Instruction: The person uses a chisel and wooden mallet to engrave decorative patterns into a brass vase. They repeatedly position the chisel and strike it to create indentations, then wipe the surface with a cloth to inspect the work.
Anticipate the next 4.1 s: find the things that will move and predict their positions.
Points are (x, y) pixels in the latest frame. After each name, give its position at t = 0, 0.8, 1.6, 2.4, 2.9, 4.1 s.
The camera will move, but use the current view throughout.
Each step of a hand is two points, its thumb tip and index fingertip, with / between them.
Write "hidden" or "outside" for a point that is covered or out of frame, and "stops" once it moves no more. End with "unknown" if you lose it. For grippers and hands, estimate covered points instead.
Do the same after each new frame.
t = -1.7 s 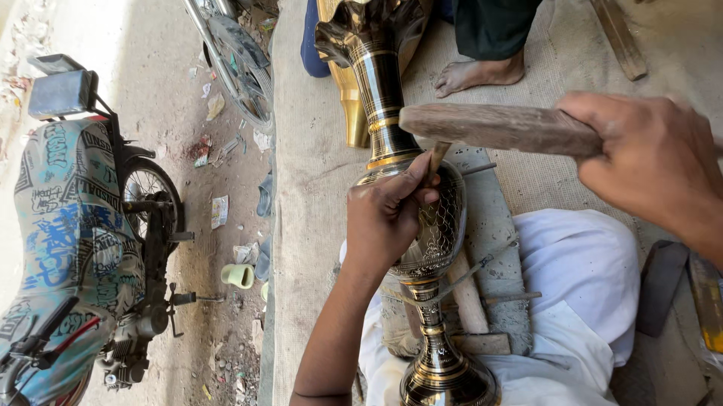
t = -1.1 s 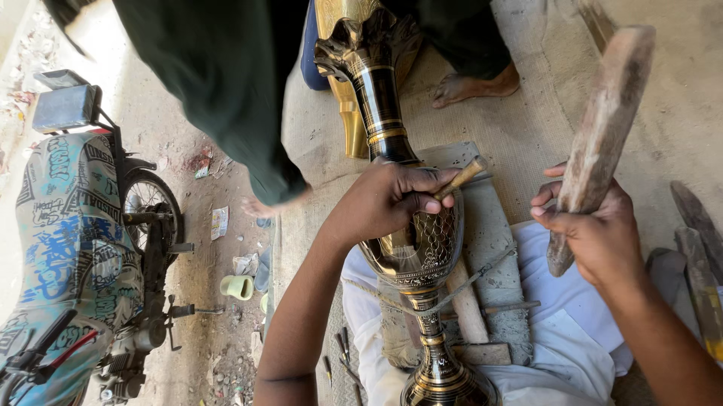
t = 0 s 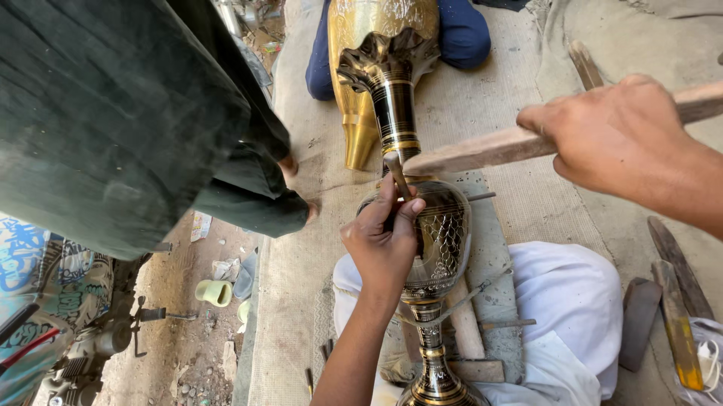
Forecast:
wooden mallet stick: (554, 138) (560, 72) (545, 177) (523, 59) (513, 118) (494, 40)
small metal chisel: (399, 180) (439, 177) (470, 177) (414, 179) (405, 193) (408, 172)
left hand: (416, 201)/(399, 171) (434, 200)/(441, 171) (446, 209)/(467, 195) (410, 203)/(409, 170) (406, 214)/(399, 182) (421, 199)/(410, 170)
right hand: (564, 132)/(521, 117) (562, 151)/(554, 123) (557, 213)/(566, 176) (553, 124)/(541, 94) (591, 108)/(537, 88) (540, 119)/(535, 102)

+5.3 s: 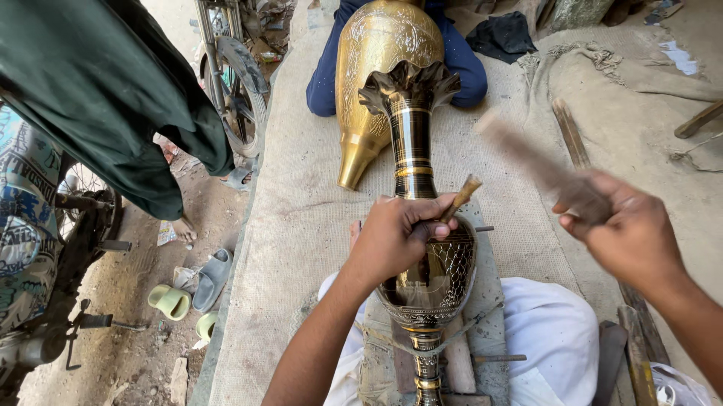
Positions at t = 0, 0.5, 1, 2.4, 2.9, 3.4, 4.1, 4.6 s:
wooden mallet stick: (548, 169) (525, 79) (516, 156) (571, 237) (587, 308) (557, 348) (636, 333) (552, 283)
small metal chisel: (460, 200) (415, 206) (402, 215) (427, 219) (306, 261) (362, 296) (355, 281) (396, 239)
left hand: (440, 225)/(460, 201) (410, 236)/(414, 204) (412, 239)/(404, 207) (429, 240)/(432, 217) (328, 281)/(312, 255) (387, 321)/(370, 288) (380, 306)/(360, 272) (420, 265)/(400, 226)
right hand: (564, 222)/(564, 186) (544, 159)/(522, 122) (590, 155)/(559, 154) (621, 273)/(590, 213) (564, 337)/(580, 319) (542, 375)/(566, 355) (596, 370)/(616, 352) (528, 324)/(553, 300)

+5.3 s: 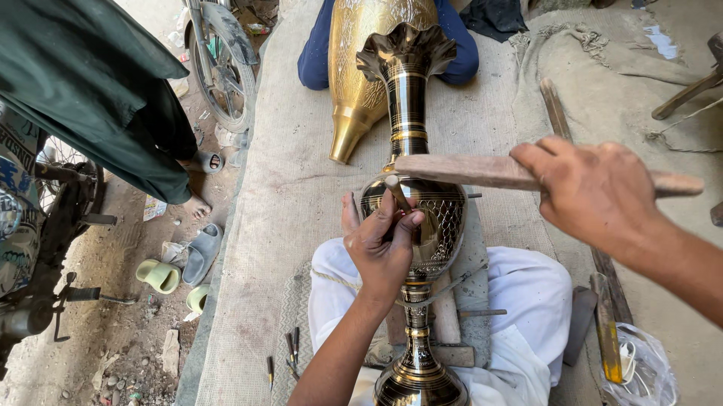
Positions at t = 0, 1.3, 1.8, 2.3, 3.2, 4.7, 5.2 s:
wooden mallet stick: (531, 174) (566, 160) (553, 273) (624, 331) (563, 166) (450, 131) (512, 127)
small metal chisel: (400, 196) (455, 202) (477, 236) (478, 254) (453, 195) (391, 212) (400, 187)
left hand: (415, 213)/(402, 188) (433, 224)/(454, 195) (433, 238)/(480, 229) (444, 254)/(482, 250) (432, 214)/(460, 181) (407, 220)/(391, 196) (414, 207)/(402, 178)
right hand: (551, 178)/(527, 159) (566, 210)/(549, 186) (537, 273)/(553, 267) (534, 284)/(558, 284) (529, 225)/(542, 186) (530, 142)/(489, 115) (562, 137)/(542, 133)

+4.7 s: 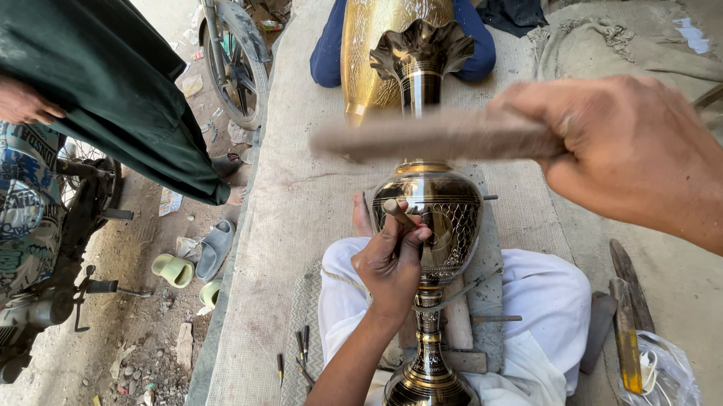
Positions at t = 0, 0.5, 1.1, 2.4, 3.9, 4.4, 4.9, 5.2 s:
wooden mallet stick: (463, 135) (530, 131) (446, 114) (632, 185) (588, 212) (623, 141) (505, 142) (483, 136)
small metal chisel: (401, 217) (410, 191) (405, 194) (486, 205) (492, 204) (475, 192) (415, 190) (405, 200)
left hand: (417, 226)/(401, 200) (425, 212)/(412, 183) (426, 206)/(409, 179) (455, 221)/(485, 195) (459, 219)/(490, 204) (446, 211)/(474, 186) (422, 208)/(418, 176) (417, 209)/(410, 187)
right hand: (549, 148)/(506, 120) (584, 142)/(562, 137) (533, 123)/(484, 96) (561, 226)/(581, 198) (558, 238)/(574, 211) (562, 217)/(567, 181) (578, 140)/(542, 116) (532, 109)/(491, 91)

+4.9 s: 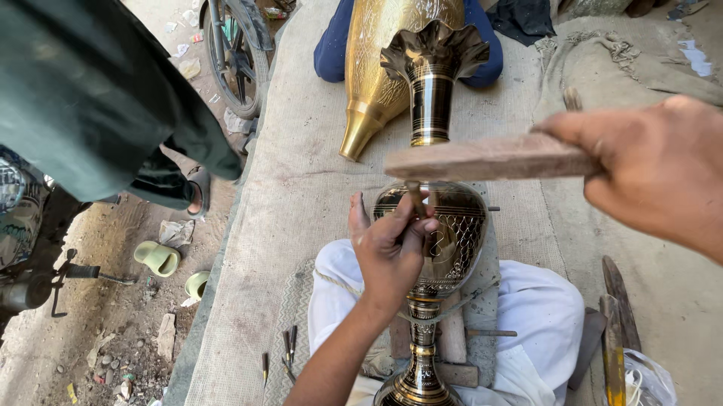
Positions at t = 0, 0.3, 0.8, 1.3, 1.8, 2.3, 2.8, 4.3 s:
wooden mallet stick: (514, 158) (495, 151) (486, 141) (545, 135) (521, 222) (638, 199) (507, 149) (548, 164)
small metal chisel: (418, 201) (407, 210) (412, 209) (435, 196) (486, 220) (476, 217) (424, 207) (425, 209)
left hand: (424, 219)/(423, 187) (419, 220)/(414, 198) (423, 226)/(418, 203) (445, 222)/(453, 190) (451, 232)/(488, 217) (444, 230)/(474, 209) (417, 226)/(426, 202) (434, 225)/(426, 193)
right hand: (589, 162)/(555, 134) (549, 128)/(507, 106) (565, 144)/(530, 135) (614, 168)/(588, 138) (533, 254)/(538, 225) (569, 237)/(589, 212) (558, 167)/(544, 146) (577, 164)/(547, 145)

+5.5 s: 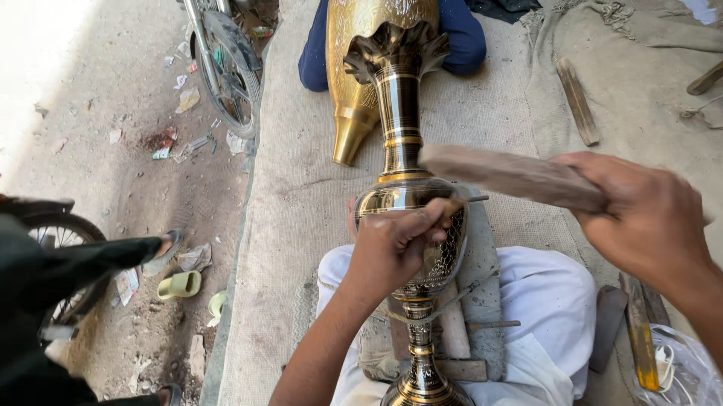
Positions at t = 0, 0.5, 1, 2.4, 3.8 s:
wooden mallet stick: (537, 182) (624, 259) (652, 348) (463, 247) (590, 122)
small metal chisel: (448, 211) (485, 242) (484, 264) (326, 185) (401, 171)
black and gold vase with ruffled rim: (420, 237) (420, 237) (420, 237) (404, 234) (415, 237)
left hand: (424, 230)/(447, 203) (443, 250)/(476, 235) (442, 258)/(480, 259) (337, 188)/(332, 175) (415, 196)/(392, 154)
right hand: (574, 205)/(552, 168) (542, 275)/(556, 265) (539, 293)/(566, 287) (441, 301)/(464, 287) (543, 189)/(564, 142)

